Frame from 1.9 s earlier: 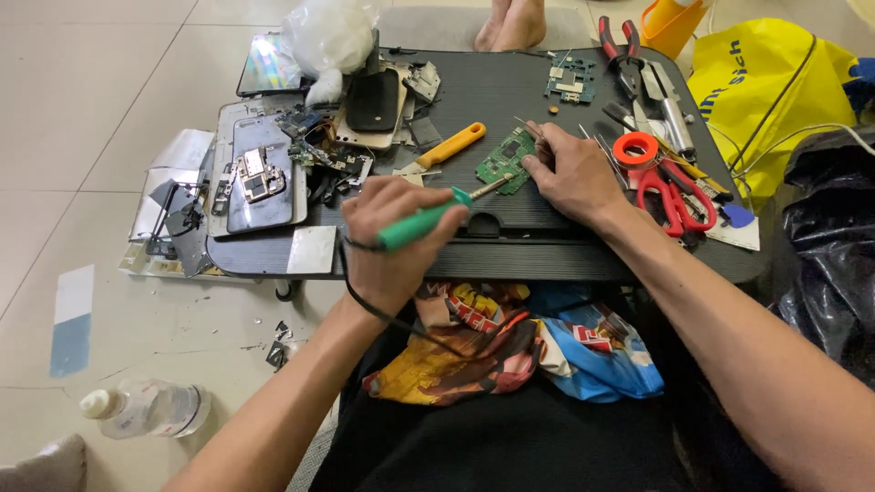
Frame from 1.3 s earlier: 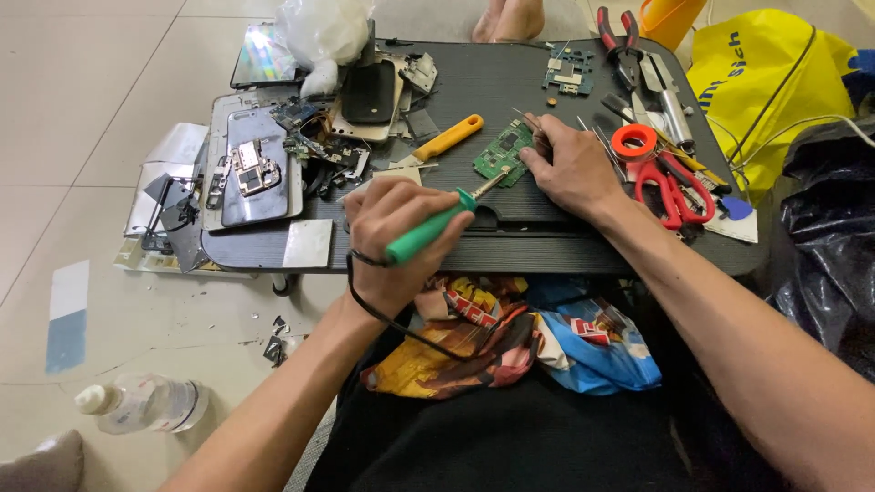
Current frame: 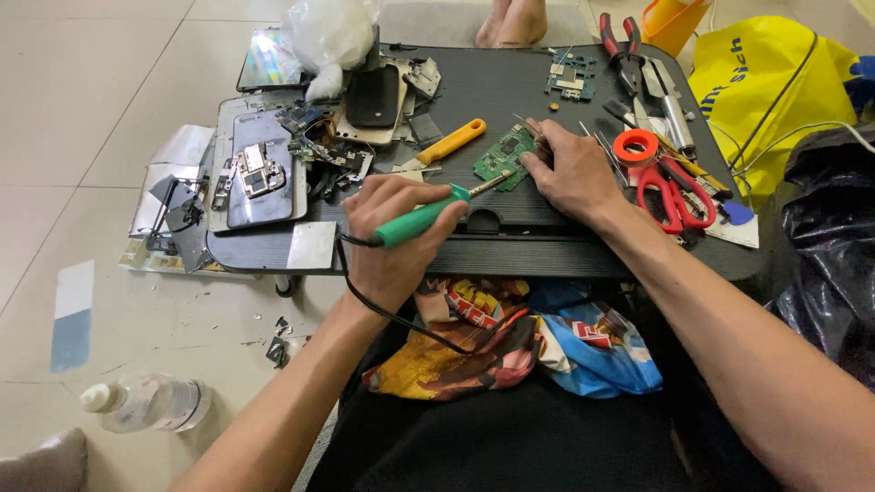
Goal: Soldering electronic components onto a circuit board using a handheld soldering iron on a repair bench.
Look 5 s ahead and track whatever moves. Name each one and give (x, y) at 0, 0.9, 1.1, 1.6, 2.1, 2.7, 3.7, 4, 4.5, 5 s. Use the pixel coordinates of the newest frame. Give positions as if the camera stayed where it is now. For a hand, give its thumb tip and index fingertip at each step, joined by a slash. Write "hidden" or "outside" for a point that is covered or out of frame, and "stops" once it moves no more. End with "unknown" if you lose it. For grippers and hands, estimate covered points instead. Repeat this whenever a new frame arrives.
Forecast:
green-handled soldering iron: (440, 209) (411, 148) (382, 137) (358, 102) (386, 129) (396, 140) stops
curved metal tweezers: (532, 126) (556, 127) (546, 130) (550, 137) (564, 119) hidden hidden hidden hidden hidden
left hand: (463, 202)/(450, 189) (428, 119)/(414, 138) (368, 103)/(390, 124) (341, 82)/(368, 117) (378, 100)/(385, 120) (389, 110)/(390, 137) (390, 113)/(389, 140) stops
right hand: (521, 157)/(541, 159) (548, 158)/(556, 154) (543, 178)/(545, 163) (532, 176)/(548, 156) (573, 124)/(575, 133) (535, 154)/(541, 151) (528, 165)/(535, 170) stops

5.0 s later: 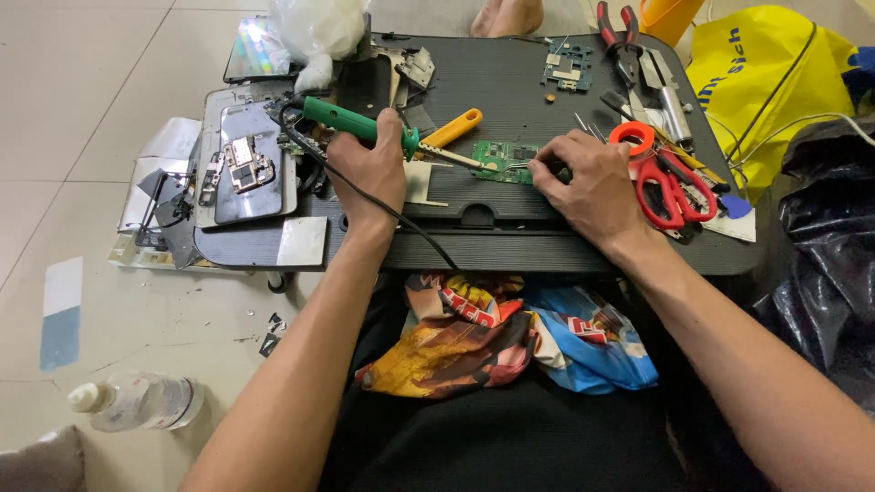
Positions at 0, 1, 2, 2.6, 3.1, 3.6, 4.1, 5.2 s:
left hand: (389, 111)/(387, 143) (393, 111)/(391, 134) (394, 117)/(395, 141) (395, 113)/(395, 138) (405, 109)/(400, 148) stops

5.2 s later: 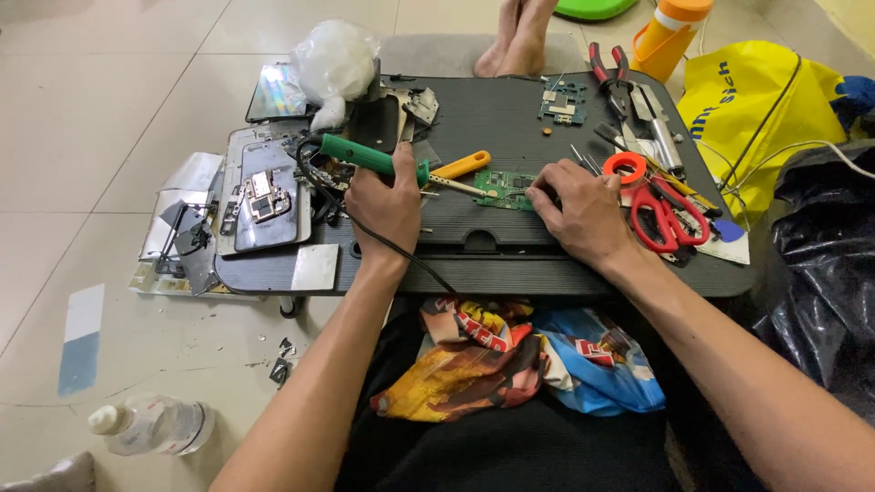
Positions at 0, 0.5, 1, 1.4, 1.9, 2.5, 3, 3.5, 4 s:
left hand: (400, 143)/(402, 169) (398, 145)/(399, 168) (412, 142)/(404, 172) (406, 142)/(402, 177) (401, 145)/(401, 175) (409, 145)/(406, 176) (408, 142)/(403, 171) (414, 142)/(405, 172) (418, 138)/(410, 172)
right hand: (531, 189)/(536, 192) (530, 189)/(537, 192) (533, 192)/(537, 194) (534, 188)/(537, 190) (536, 191)/(541, 191) (535, 171)/(567, 158) (539, 185)/(551, 168) stops

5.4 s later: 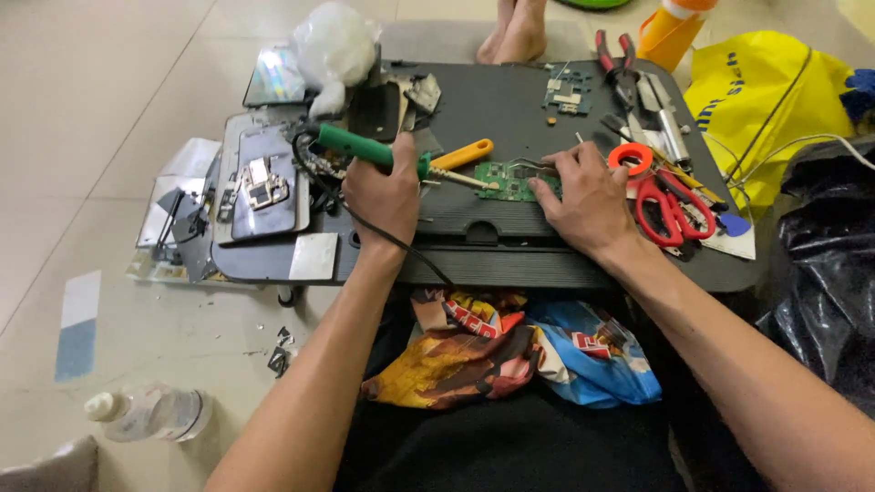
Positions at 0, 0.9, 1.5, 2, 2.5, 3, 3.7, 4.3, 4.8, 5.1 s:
right hand: (534, 183)/(547, 160) (531, 180)/(547, 159) (524, 184)/(546, 158) (522, 190)/(543, 159) stops

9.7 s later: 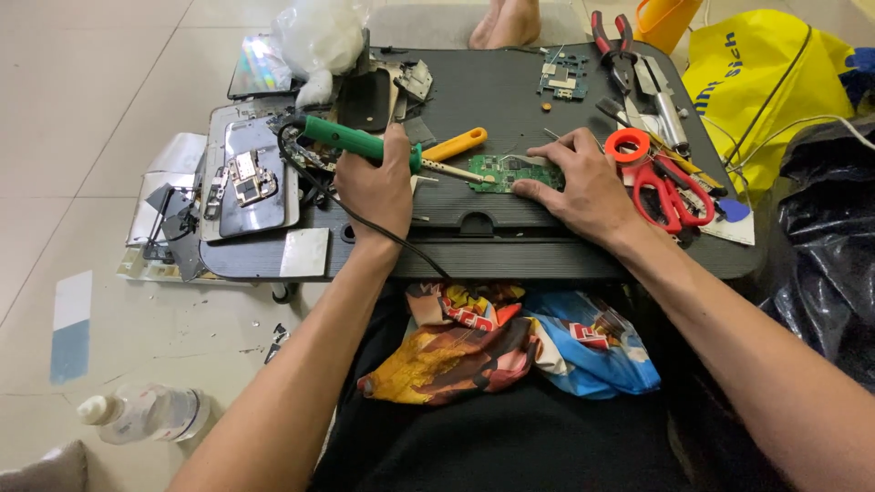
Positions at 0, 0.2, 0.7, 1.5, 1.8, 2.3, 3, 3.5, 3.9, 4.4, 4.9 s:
green-handled soldering iron: (396, 152) (398, 152) (397, 152) (402, 151) (405, 152) (406, 151) (413, 156) (390, 147) (401, 149) (410, 152) (414, 157)
left hand: (393, 125)/(394, 162) (392, 123)/(394, 162) (398, 116)/(398, 154) (401, 120)/(399, 157) (410, 119)/(405, 160) (413, 119)/(403, 162) (428, 128)/(412, 158) (388, 113)/(395, 150) (400, 114)/(400, 156) (423, 117)/(412, 156) (432, 130)/(411, 160)

